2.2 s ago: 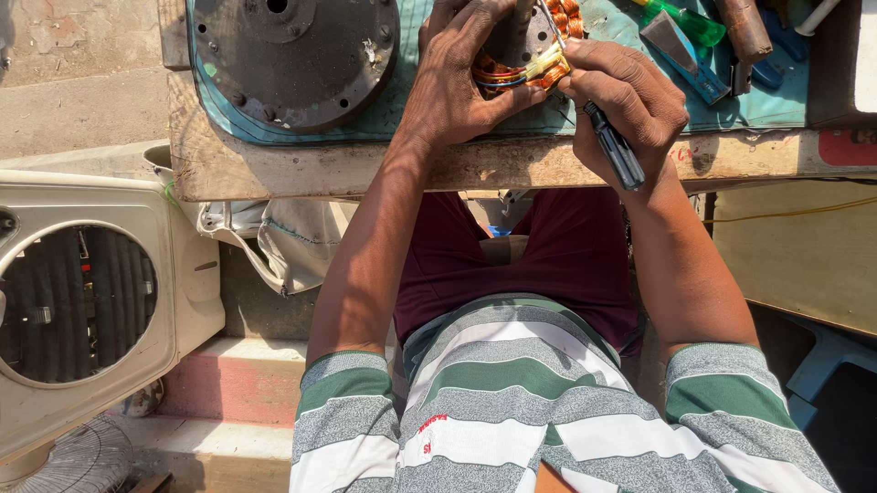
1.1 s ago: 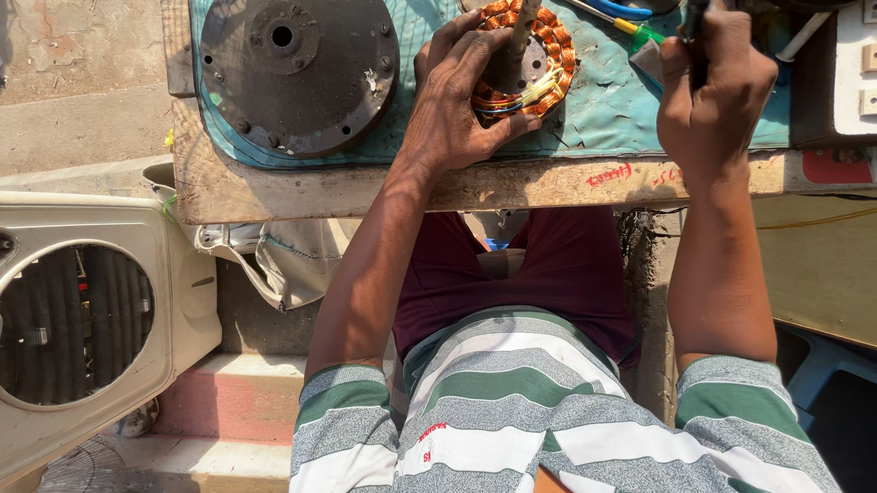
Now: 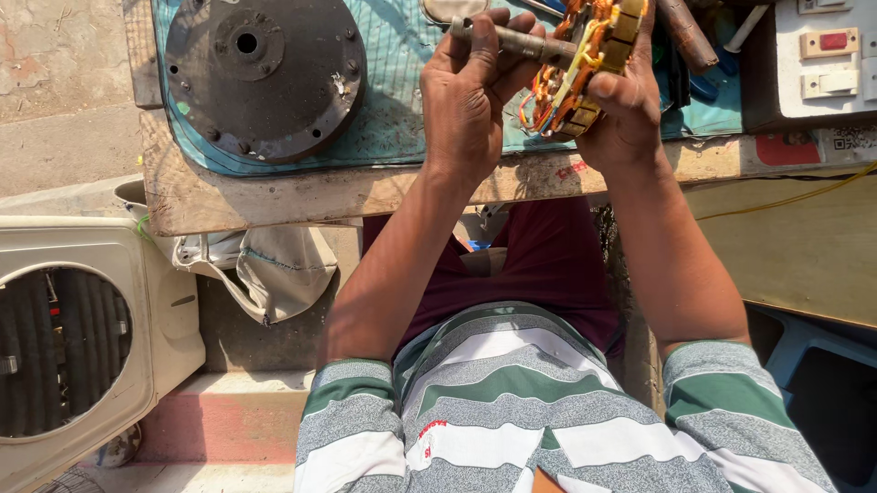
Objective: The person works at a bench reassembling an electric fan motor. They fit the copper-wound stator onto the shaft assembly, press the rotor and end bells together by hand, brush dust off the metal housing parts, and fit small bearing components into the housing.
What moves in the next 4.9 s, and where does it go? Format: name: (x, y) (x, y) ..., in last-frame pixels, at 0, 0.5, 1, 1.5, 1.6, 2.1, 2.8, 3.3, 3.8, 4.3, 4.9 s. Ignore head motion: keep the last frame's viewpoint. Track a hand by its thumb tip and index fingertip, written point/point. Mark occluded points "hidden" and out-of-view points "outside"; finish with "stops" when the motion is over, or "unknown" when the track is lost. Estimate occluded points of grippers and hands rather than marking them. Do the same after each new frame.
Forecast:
copper-wound stator with shaft: (582, 62) (547, 36) (511, 10) (593, 7) (595, 10) (582, 30) (585, 57) (546, 50) (513, 59) (494, 66) (504, 80)
black-handled screwdriver with orange sleeve: (574, 73) (549, 119) (549, 119) (549, 119) (549, 119) (549, 119) (549, 119) (549, 119) (549, 119) outside outside
left hand: (476, 26)/(503, 16) (397, 46)/(434, 29) (395, 59)/(426, 45) (412, 55)/(436, 46) (424, 56)/(441, 44) (505, 77)/(487, 18) (566, 121)/(592, 79) outside outside outside (469, 3)/(495, 20)

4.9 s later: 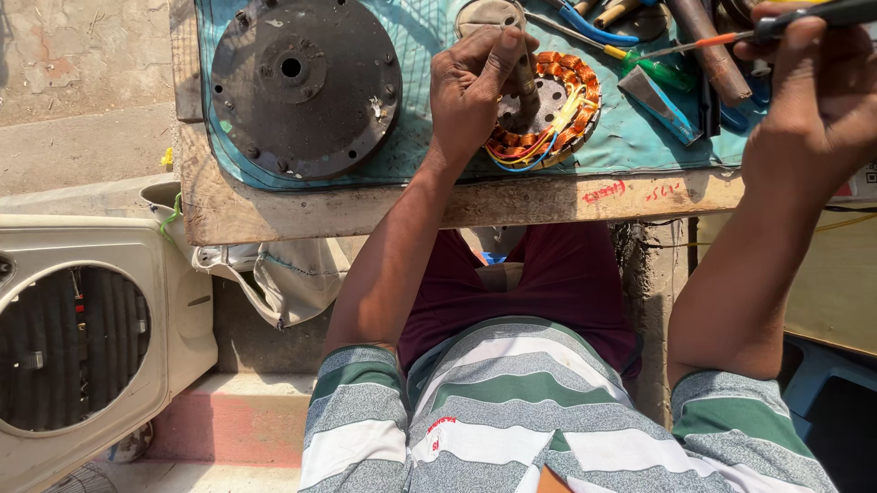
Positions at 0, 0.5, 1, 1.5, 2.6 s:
black-handled screwdriver with orange sleeve: (747, 34) (638, 123) (598, 142) (652, 107) (582, 137)
left hand: (510, 37)/(533, 52) (531, 34)/(540, 44) (535, 36)/(546, 47) (540, 50)/(547, 65) (453, 35)/(500, 41)
right hand: (781, 40)/(801, 20) (666, 172)/(727, 158) (596, 171)/(664, 185) (682, 114)/(759, 106) (587, 163)/(662, 98)

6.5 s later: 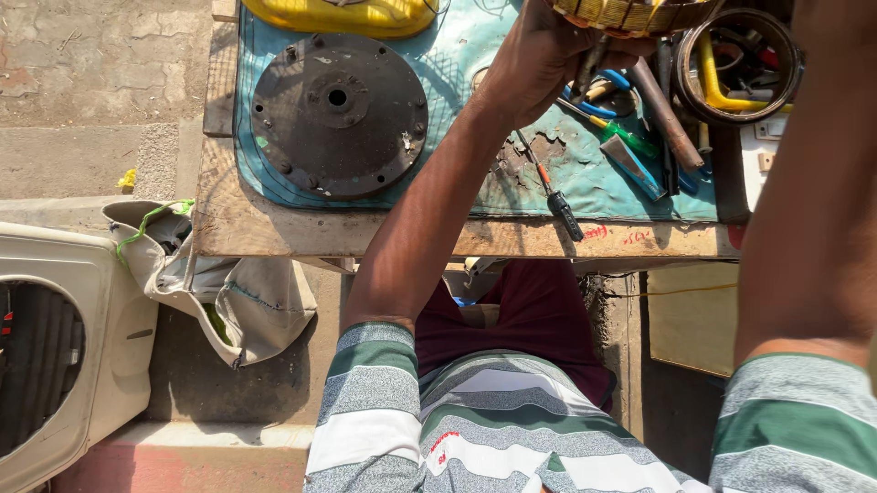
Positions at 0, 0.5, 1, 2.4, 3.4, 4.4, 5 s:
copper-wound stator with shaft: (630, 14) (579, 36) (618, 65) (556, 37) (538, 72) (542, 67) (521, 47)
black-handled screwdriver with orange sleeve: (551, 192) (551, 192) (551, 192) (551, 192) (553, 193) (627, 92) (575, 116)
left hand: (609, 24)/outside (542, 66)/(539, 39) (580, 94)/(598, 80) (549, 59)/(564, 47) (520, 34)/(539, 48) (526, 34)/(552, 41) (533, 44)/(550, 44)

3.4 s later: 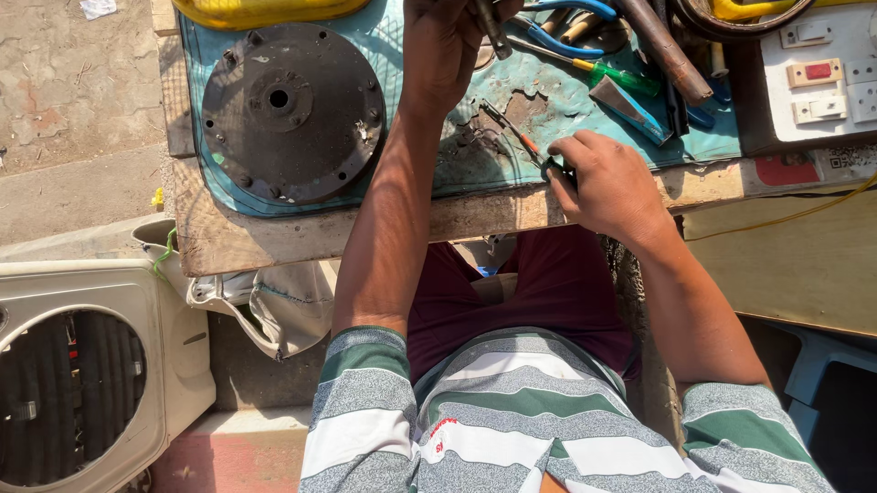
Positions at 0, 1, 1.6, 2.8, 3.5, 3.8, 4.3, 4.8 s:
copper-wound stator with shaft: (491, 25) (491, 19) outside outside outside outside (554, 14) (515, 140)
black-handled screwdriver with orange sleeve: (539, 156) (576, 35) (523, 75) (685, 74) (602, 65) (660, 92) (594, 99) (594, 99)
left hand: outside outside outside outside (485, 3)/outside (485, 11)/(507, 7) (527, 26)/(523, 47) (490, 117)/(495, 97)
right hand: (549, 174)/(554, 151) (572, 63)/(611, 61) (509, 90)/(527, 114) (722, 92)/(776, 78) (610, 97)/(649, 97) (669, 112)/(702, 116) (624, 120)/(677, 58) (551, 149)/(524, 135)

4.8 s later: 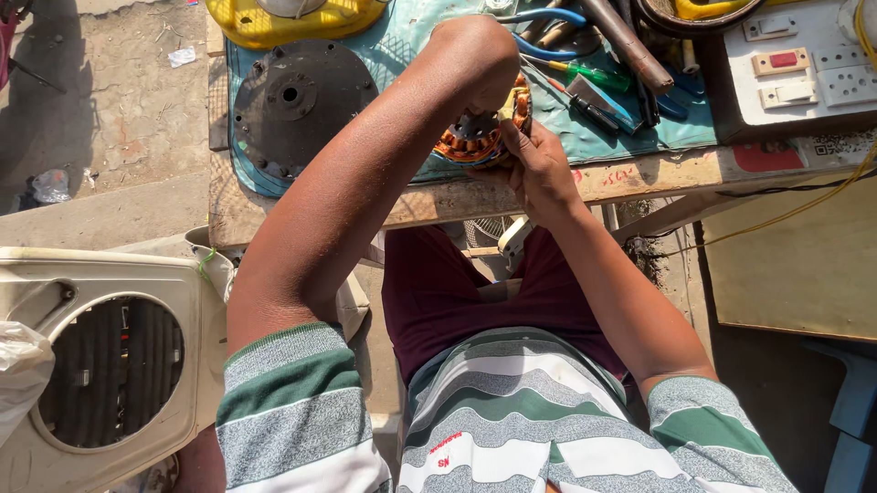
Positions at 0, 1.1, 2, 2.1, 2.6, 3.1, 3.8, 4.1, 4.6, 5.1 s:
copper-wound stator with shaft: (486, 126) (460, 123) (467, 114) (466, 112) (463, 118) (463, 113) (457, 118) (468, 124) stops
left hand: (466, 107)/(473, 92) (445, 148)/(439, 130) (461, 124)/(455, 129) (459, 114)/(448, 124) (466, 131)/(457, 128) (464, 126)/(459, 117) (474, 132)/(467, 116) (502, 185)/(448, 93) (490, 180)/(454, 101) (489, 179)/(454, 103)
right hand: (511, 128)/(492, 120) (473, 182)/(478, 163) (467, 153)/(467, 135) (463, 150)/(464, 132) (468, 143)/(469, 126) (479, 155)/(470, 135) (482, 142)/(480, 133) (502, 118)/(504, 112) (506, 129)/(500, 120) (498, 126)/(497, 119)

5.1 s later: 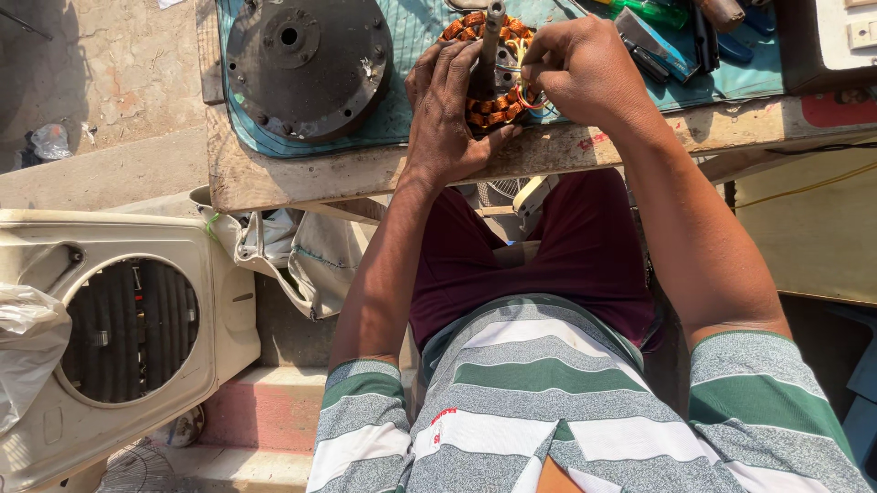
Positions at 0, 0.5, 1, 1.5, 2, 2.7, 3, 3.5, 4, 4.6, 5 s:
left hand: (516, 136)/(480, 46) (517, 137)/(482, 47) (507, 138)/(484, 49) (503, 140)/(482, 48) (502, 141)/(482, 48) (501, 141)/(484, 49) (503, 142)/(481, 50) (503, 138)/(487, 53) (499, 139)/(487, 53) (498, 142)/(484, 63) (495, 135)/(482, 58)
right hand: (530, 73)/(529, 64) (514, 78)/(514, 63) (501, 81)/(507, 70) (508, 84)/(510, 79) (514, 91)/(518, 72) (495, 82)/(505, 72) (503, 83)/(512, 74) (497, 81)/(505, 74) (509, 85)/(512, 77) (492, 88)/(501, 78) (504, 89)/(508, 85)

